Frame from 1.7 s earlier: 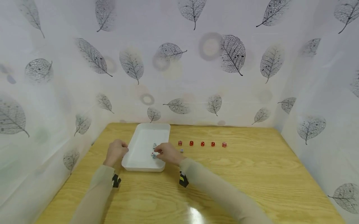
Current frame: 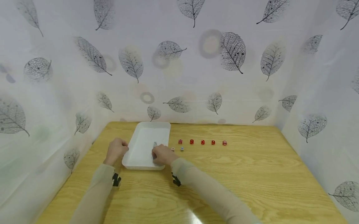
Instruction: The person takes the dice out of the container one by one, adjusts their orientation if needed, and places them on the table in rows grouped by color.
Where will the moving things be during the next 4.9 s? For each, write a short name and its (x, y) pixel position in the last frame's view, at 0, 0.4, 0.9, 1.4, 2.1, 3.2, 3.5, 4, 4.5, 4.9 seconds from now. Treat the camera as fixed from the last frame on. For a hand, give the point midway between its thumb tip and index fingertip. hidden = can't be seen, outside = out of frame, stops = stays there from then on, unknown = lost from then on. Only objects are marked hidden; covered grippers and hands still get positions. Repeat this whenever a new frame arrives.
small white die: (154, 155) (154, 154) (161, 149) (168, 150) (180, 148) (192, 147) stops
right hand: (154, 161) (153, 156) (159, 151) (166, 151) (178, 150) (191, 149) stops

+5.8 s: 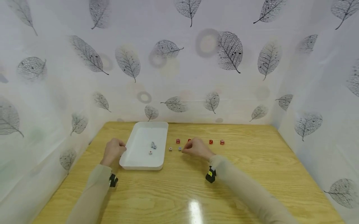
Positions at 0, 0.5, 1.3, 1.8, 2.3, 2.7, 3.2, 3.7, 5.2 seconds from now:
small white die: (150, 152) (150, 152) (150, 152) (150, 152) (150, 152) (151, 152) (150, 151) (151, 147) (175, 144)
right hand: (182, 152) (166, 153) (153, 151) (151, 150) (150, 154) (150, 155) (149, 153) (150, 149) (173, 146)

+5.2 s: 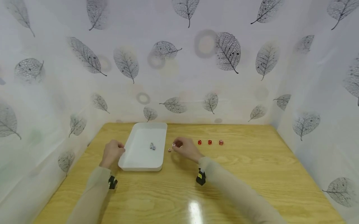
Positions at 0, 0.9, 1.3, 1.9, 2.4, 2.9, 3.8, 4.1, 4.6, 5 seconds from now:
small white die: (174, 145) (192, 144) (199, 147) (198, 149) (198, 148) (198, 149) hidden hidden (198, 149) (198, 149)
right hand: (172, 146) (191, 146) (198, 149) (198, 151) (197, 150) (197, 150) (192, 147) (185, 148) (170, 150) (160, 150)

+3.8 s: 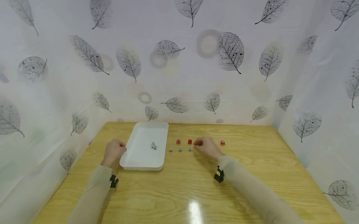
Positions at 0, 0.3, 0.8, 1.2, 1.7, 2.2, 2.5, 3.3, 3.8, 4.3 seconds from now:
right hand: (193, 147) (186, 147) (171, 149) (161, 149) (155, 146) (154, 146) (155, 148) (153, 150) (154, 147) (160, 147)

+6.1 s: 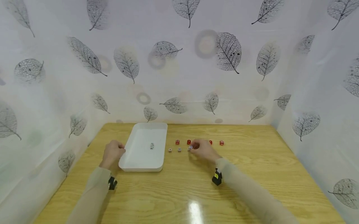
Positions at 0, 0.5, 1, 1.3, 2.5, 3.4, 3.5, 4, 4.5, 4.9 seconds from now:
small white die: (191, 147) (200, 146) (206, 148) stops
right hand: (189, 150) (199, 149) (205, 150) (207, 151) (207, 151) (206, 145) (205, 145) (190, 146) (171, 148) (162, 146)

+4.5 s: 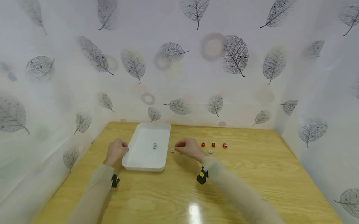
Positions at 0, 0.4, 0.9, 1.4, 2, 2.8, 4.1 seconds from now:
small white die: (154, 147) (154, 147) (154, 147) (154, 147) (155, 148) (154, 148) (172, 148)
right hand: (175, 149) (165, 147) (157, 146) (155, 145) (155, 147) (153, 150) (170, 149)

